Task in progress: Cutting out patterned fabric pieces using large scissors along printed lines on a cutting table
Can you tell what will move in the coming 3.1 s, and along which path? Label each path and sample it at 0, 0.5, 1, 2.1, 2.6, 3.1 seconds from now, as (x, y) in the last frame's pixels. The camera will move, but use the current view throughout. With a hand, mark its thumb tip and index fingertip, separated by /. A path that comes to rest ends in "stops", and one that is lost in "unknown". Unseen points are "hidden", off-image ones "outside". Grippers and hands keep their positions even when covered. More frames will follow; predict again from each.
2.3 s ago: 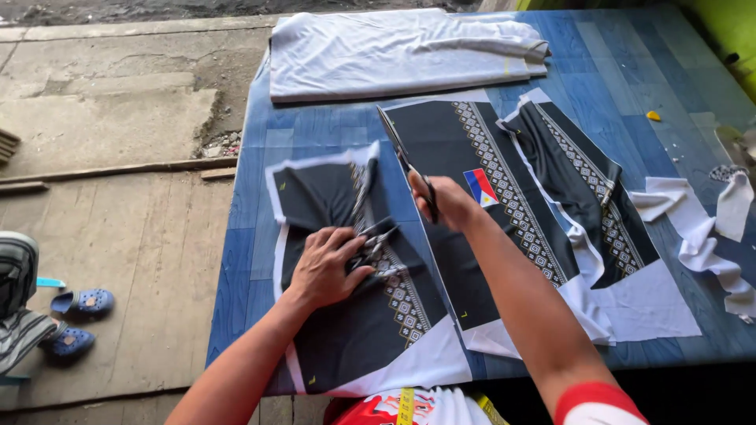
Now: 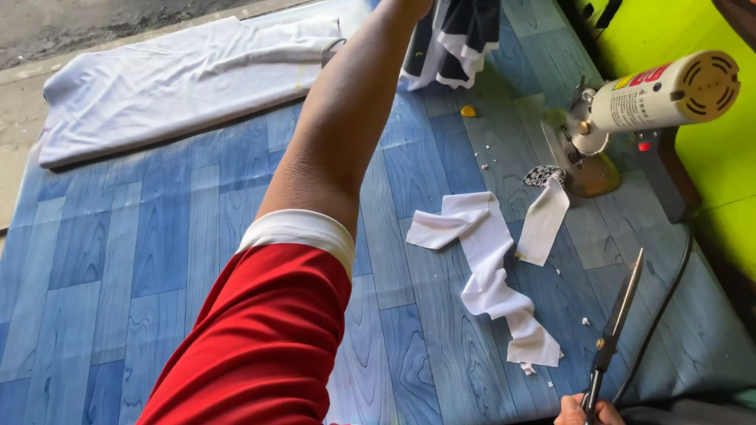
large black-handled scissors: hidden hidden (610, 256) (602, 343) stops
long twisted white fabric scrap: (487, 266) (496, 271) (437, 327) outside hidden hidden

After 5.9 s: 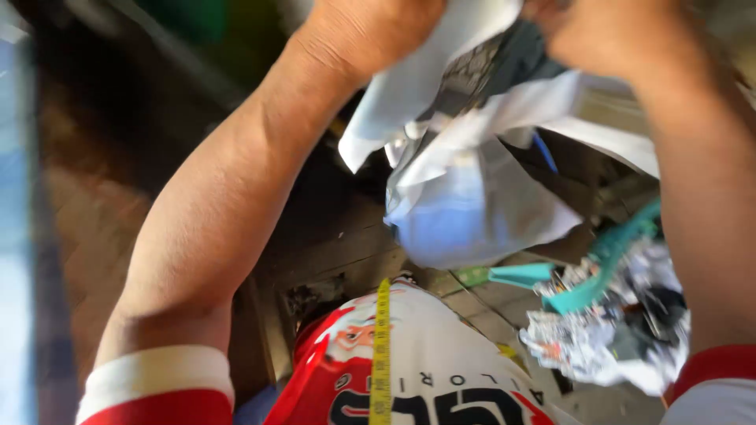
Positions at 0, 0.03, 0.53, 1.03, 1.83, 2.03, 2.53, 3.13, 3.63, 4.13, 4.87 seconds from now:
black printed fabric sheet with three flags: (484, 142) (449, 132) outside outside outside outside outside outside outside outside outside
left hand: outside/(489, 17) outside/(449, 17) outside outside outside outside outside outside outside outside outside
right hand: (533, 10)/(556, 17) (525, 11)/(542, 12) (170, 86)/(175, 96) unknown

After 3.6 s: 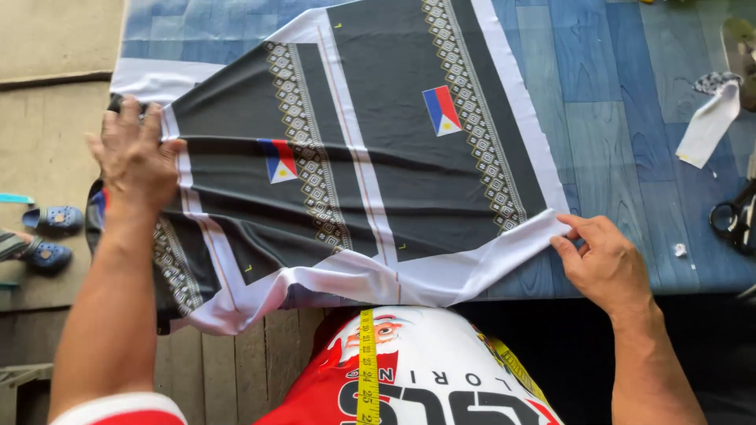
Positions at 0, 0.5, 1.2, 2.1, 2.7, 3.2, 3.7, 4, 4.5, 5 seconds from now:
large black-handled scissors: (739, 215) (739, 215) (739, 215) (713, 247) (645, 298) (582, 345) (574, 322) (567, 318) (565, 302) (564, 285)
black printed fabric sheet with three flags: (325, 171) (336, 171) (371, 156) (353, 159) (335, 172) stops
left hand: (188, 145)/(164, 112) (353, 282)/(355, 284) (453, 242)/(465, 218) (542, 280)/(551, 265) (539, 275)/(545, 276) (542, 277)/(557, 279) (538, 283)/(545, 281) (540, 282)/(545, 280) (529, 277)/(543, 278) (527, 282)/(542, 278)
right hand: (557, 239)/(560, 214) (563, 234)/(557, 195) (704, 233)/(720, 214) (689, 316)/(682, 303) unknown

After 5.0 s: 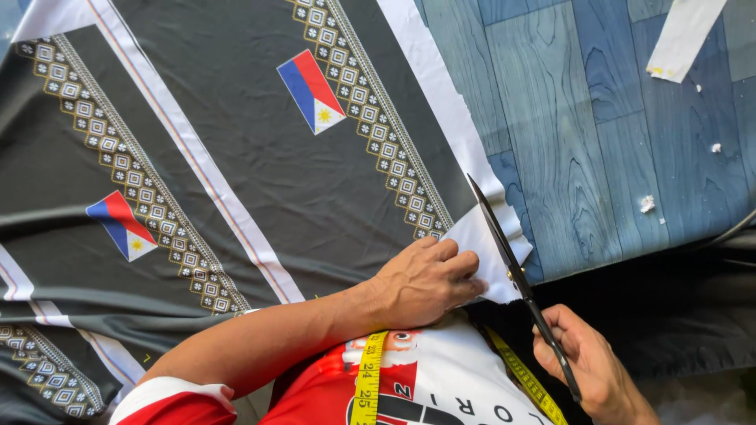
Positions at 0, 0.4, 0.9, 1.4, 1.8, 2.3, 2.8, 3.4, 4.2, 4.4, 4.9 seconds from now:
large black-handled scissors: (515, 272) (510, 264) (497, 240) (487, 223) (480, 218) (467, 201) (455, 174) (442, 149) (427, 124) (425, 120) (413, 105)
left hand: (466, 294)/(483, 285) (468, 287)/(480, 284) (468, 285)/(471, 285) (468, 285)/(465, 285) stops
right hand: (538, 342)/(536, 338) (534, 337)/(535, 336) (519, 315)/(521, 314) (513, 298)/(512, 297) (507, 294)/(510, 293) (495, 273)/(502, 274) (488, 244)/(492, 247) (480, 217)/(488, 225) (465, 191)/(479, 200) (469, 187)/(482, 200) (453, 170)/(471, 183)

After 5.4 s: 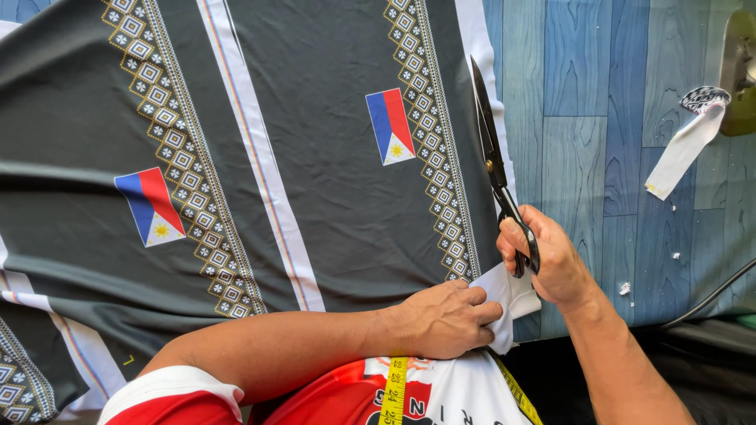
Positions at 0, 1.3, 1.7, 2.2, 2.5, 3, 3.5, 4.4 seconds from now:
large black-handled scissors: (495, 165) (488, 126) (486, 113) (487, 103) (486, 96) (478, 77) (475, 61) (471, 43)
right hand: (517, 239)/(529, 243) (511, 174)/(520, 203) (513, 160)/(515, 196) (510, 170)/(520, 178) (507, 162)/(517, 171) (492, 126)/(497, 148) (492, 102)/(489, 130) (485, 81)/(483, 108)

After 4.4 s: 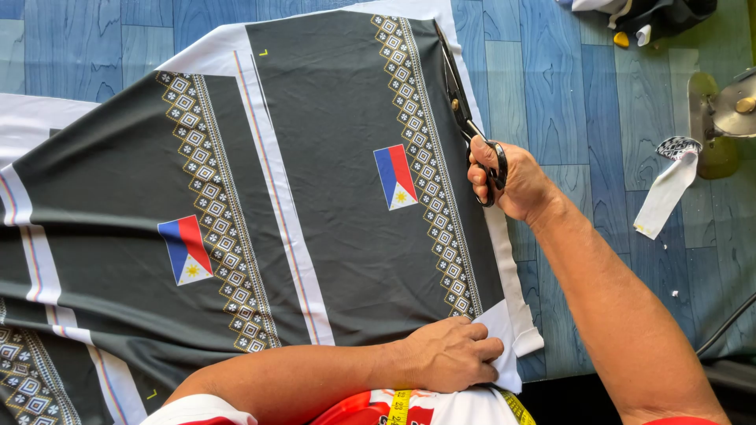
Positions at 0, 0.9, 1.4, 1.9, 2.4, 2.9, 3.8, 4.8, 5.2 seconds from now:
large black-handled scissors: (461, 109) (459, 97) (459, 93) (455, 84) (458, 70) (556, 130) (654, 276) (540, 324) (503, 385)
black printed fabric sheet with three flags: (262, 230) (262, 230) (262, 230) (262, 230) (262, 230) (235, 253) (287, 213) (330, 194) (301, 217)
long white fabric edge strip: hidden hidden hidden hidden (499, 217) (531, 236) (630, 238) stops
left hand: (485, 376)/(485, 377) (484, 377)/(484, 377) (483, 377)/(483, 378) (481, 380)/(481, 381) (487, 387)/(494, 388) (466, 318)/(466, 314) (377, 232)/(381, 202) (225, 88)/(189, 40) (314, 287)/(316, 238)
right hand: (474, 139)/(475, 160) (471, 126)/(473, 153) (470, 121)/(478, 147) (464, 101)/(471, 131) (462, 87)/(471, 115) (535, 169)/(548, 190) (628, 329)/(660, 325) (521, 386)/(546, 366) outside

